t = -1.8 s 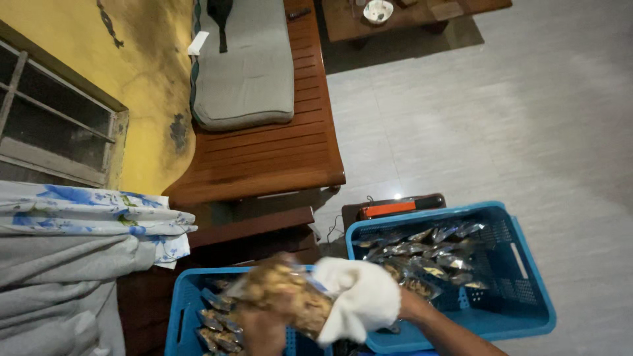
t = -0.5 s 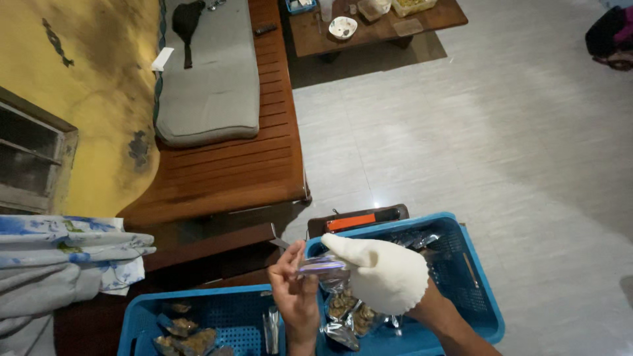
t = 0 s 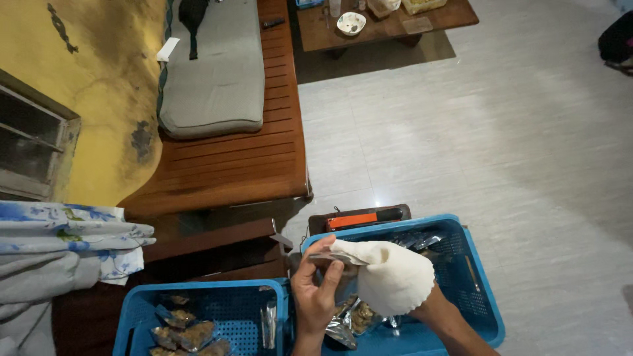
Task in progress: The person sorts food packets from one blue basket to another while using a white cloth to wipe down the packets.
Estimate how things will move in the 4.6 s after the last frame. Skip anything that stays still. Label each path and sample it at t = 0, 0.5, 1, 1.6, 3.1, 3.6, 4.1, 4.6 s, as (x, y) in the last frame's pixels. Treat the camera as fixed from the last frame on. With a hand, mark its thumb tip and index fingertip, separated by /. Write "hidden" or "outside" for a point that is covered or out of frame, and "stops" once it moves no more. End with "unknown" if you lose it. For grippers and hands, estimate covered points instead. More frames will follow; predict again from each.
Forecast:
white cloth: (392, 276) (373, 267) (397, 230) (459, 289) (217, 326) (226, 323) (199, 314) (170, 326)
clear and foil snack packet: (337, 269) (340, 269) (348, 238) (359, 303) (340, 303) stops
clear and foil snack packet: hidden hidden hidden hidden hidden (210, 350) (187, 324) (156, 348)
left hand: (338, 265)/(335, 243) (344, 272)/(345, 255) (340, 233)/(335, 219) (347, 275)/(343, 278) (238, 339)/(239, 336) (208, 347)/(207, 343) (190, 334)/(190, 332) (175, 329)/(176, 316)
right hand: (381, 292)/(379, 263) (354, 278)/(348, 258) (380, 231)/(377, 209) (436, 269)/(431, 245) (199, 311)/(199, 282) (199, 322)/(191, 297) (180, 343)/(168, 318) outside/(138, 337)

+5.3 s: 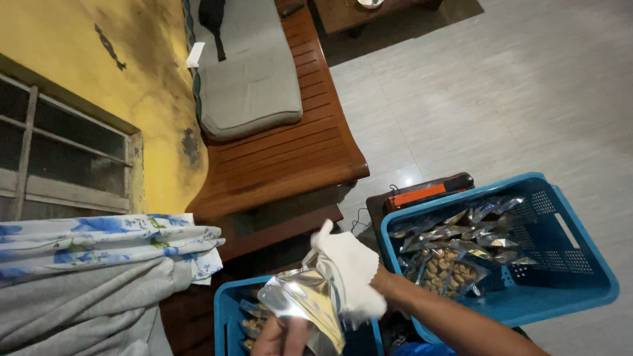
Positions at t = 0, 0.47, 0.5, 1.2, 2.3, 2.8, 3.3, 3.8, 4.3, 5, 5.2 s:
white cloth: (351, 272) (361, 287) (367, 284) (359, 282) (443, 248) (440, 249) (430, 255) (418, 248) (479, 241) (600, 218) (556, 206)
clear and foil snack packet: (305, 307) (282, 302) (284, 300) hidden (413, 239) (412, 241) (400, 258) (399, 253) (447, 248) (481, 269) (507, 284)
left hand: (297, 319)/(298, 302) (330, 311)/(302, 273) (322, 308)/(291, 270) (349, 302)/(318, 265) (395, 235)/(389, 224) (394, 236)/(389, 225) (383, 246)/(379, 237) (399, 259)/(396, 244) (426, 239)/(421, 234) (448, 246)/(450, 248) (432, 234)/(432, 236)
right hand: (325, 283)/(317, 258) (344, 333)/(319, 294) (344, 331)/(319, 289) (350, 286)/(327, 270) (438, 264)/(427, 239) (433, 263)/(424, 240) (424, 269)/(415, 248) (411, 259)/(403, 240) (460, 241)/(453, 230) (511, 218)/(505, 211) (465, 225)/(458, 217)

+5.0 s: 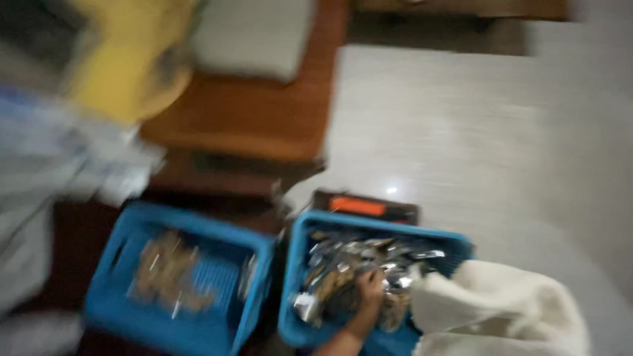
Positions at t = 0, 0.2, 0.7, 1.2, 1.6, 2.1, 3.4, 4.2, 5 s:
white cloth: (500, 311) (464, 281) (276, 242) (201, 242) (190, 242) (157, 240) (218, 241) (262, 263) (272, 260)
clear and foil snack packet: (394, 302) (397, 325) stops
clear and foil snack packet: hidden hidden hidden (180, 252) (181, 250) (132, 256) (228, 246) (214, 253) (232, 250)
left hand: (378, 268)/(380, 270) (364, 250)/(364, 252) (250, 225)/(265, 238) (190, 253)/(192, 245) (188, 257)/(187, 249) (146, 262)/(149, 241) (237, 258)/(221, 225) (222, 245)/(223, 228) (244, 234)/(253, 213)
right hand: (425, 270)/(426, 261) (379, 256)/(378, 246) (242, 236)/(244, 222) (187, 223)/(195, 203) (175, 227)/(185, 203) (135, 256)/(129, 227) (188, 262)/(194, 217) (234, 250)/(221, 222) (241, 241)/(242, 218)

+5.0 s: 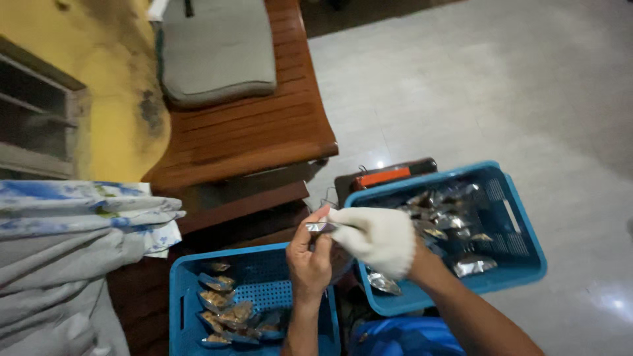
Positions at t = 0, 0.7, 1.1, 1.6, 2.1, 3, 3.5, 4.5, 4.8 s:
white cloth: (378, 238) (445, 222) (546, 224) (565, 204) (411, 217) (228, 260) (238, 289) (352, 247) (381, 252)
clear and foil snack packet: (331, 247) (380, 224) (429, 223) (442, 238) stops
clear and foil snack packet: hidden hidden hidden hidden (195, 274) (180, 277) (157, 299) (329, 240) (308, 235)
left hand: (329, 232)/(327, 211) (366, 219)/(365, 211) (413, 217)/(415, 220) (438, 226)/(432, 223) (350, 225)/(352, 222) (212, 269)/(207, 264) (227, 294)/(223, 295) (322, 276)/(297, 221) (326, 246)/(310, 211)
right hand: (341, 234)/(330, 214) (411, 215)/(394, 206) (537, 235)/(524, 224) (564, 224)/(545, 199) (416, 229)/(387, 194) (212, 287)/(201, 256) (222, 333)/(205, 301) (317, 275)/(310, 232) (338, 281)/(325, 244)

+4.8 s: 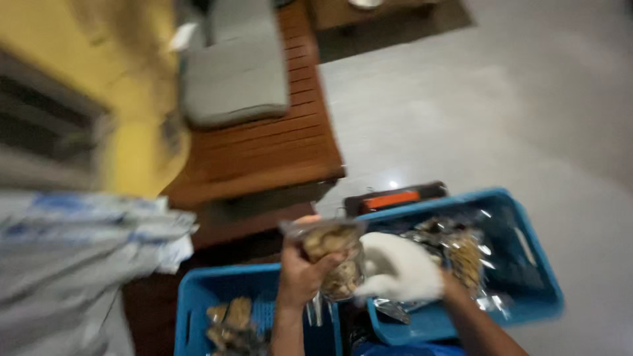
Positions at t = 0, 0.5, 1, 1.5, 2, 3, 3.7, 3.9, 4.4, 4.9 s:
white cloth: (399, 267) (375, 253) (401, 263) (390, 264) (397, 250) (440, 260) (494, 239) (497, 239) (390, 266) (280, 284)
clear and foil snack packet: (330, 255) (309, 285) (340, 285) (348, 280) (344, 262) (405, 246) (408, 245) (392, 254) (385, 265) (378, 277)
left hand: (342, 262)/(325, 226) (330, 269)/(316, 255) (338, 274)/(336, 257) (349, 266)/(349, 263) (332, 253)/(318, 238) (399, 244)/(398, 234) (406, 247)/(402, 237) (401, 254)/(399, 245) (335, 266)/(344, 272) (313, 283)/(312, 293)
right hand: (356, 298)/(341, 259) (340, 259)/(320, 257) (368, 263)/(357, 268) (374, 270)/(360, 257) (374, 247)/(346, 225) (411, 249)/(408, 244) (469, 243)/(452, 236) (476, 237)/(461, 234) (387, 255)/(376, 254) (279, 289)/(273, 290)

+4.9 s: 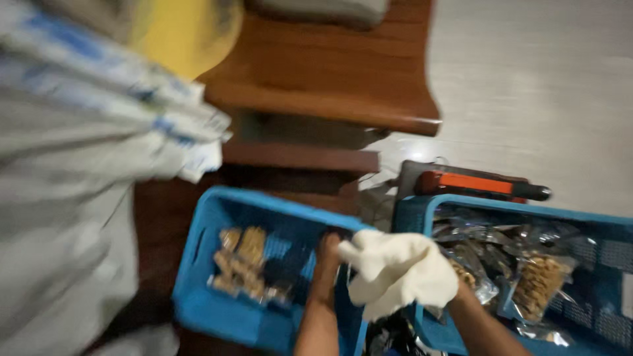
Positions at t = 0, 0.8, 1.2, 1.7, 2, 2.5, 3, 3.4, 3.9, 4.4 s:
white cloth: (400, 271) (408, 260) (424, 256) (434, 303) (412, 313) (520, 275) outside (536, 305) (528, 314) (559, 345)
clear and foil snack packet: hidden hidden hidden (317, 251) (347, 270) (468, 348) (471, 299) (441, 309) (447, 323) (474, 312)
left hand: (344, 242)/(339, 250) (336, 252)/(330, 252) (333, 249)/(329, 247) (323, 273)/(320, 261) (362, 302)/(352, 269) (450, 337)/(446, 294) (505, 346)/(459, 265) (460, 321)/(442, 268) (487, 348)/(455, 282) (468, 300)/(467, 295)
right hand: (400, 280)/(381, 271) (410, 278)/(390, 267) (404, 270)/(392, 243) (396, 309)/(378, 264) (381, 324)/(363, 288) (445, 309)/(439, 257) outside/(433, 310) (489, 332)/(475, 290) (497, 318)/(475, 296) (510, 339)/(494, 308)

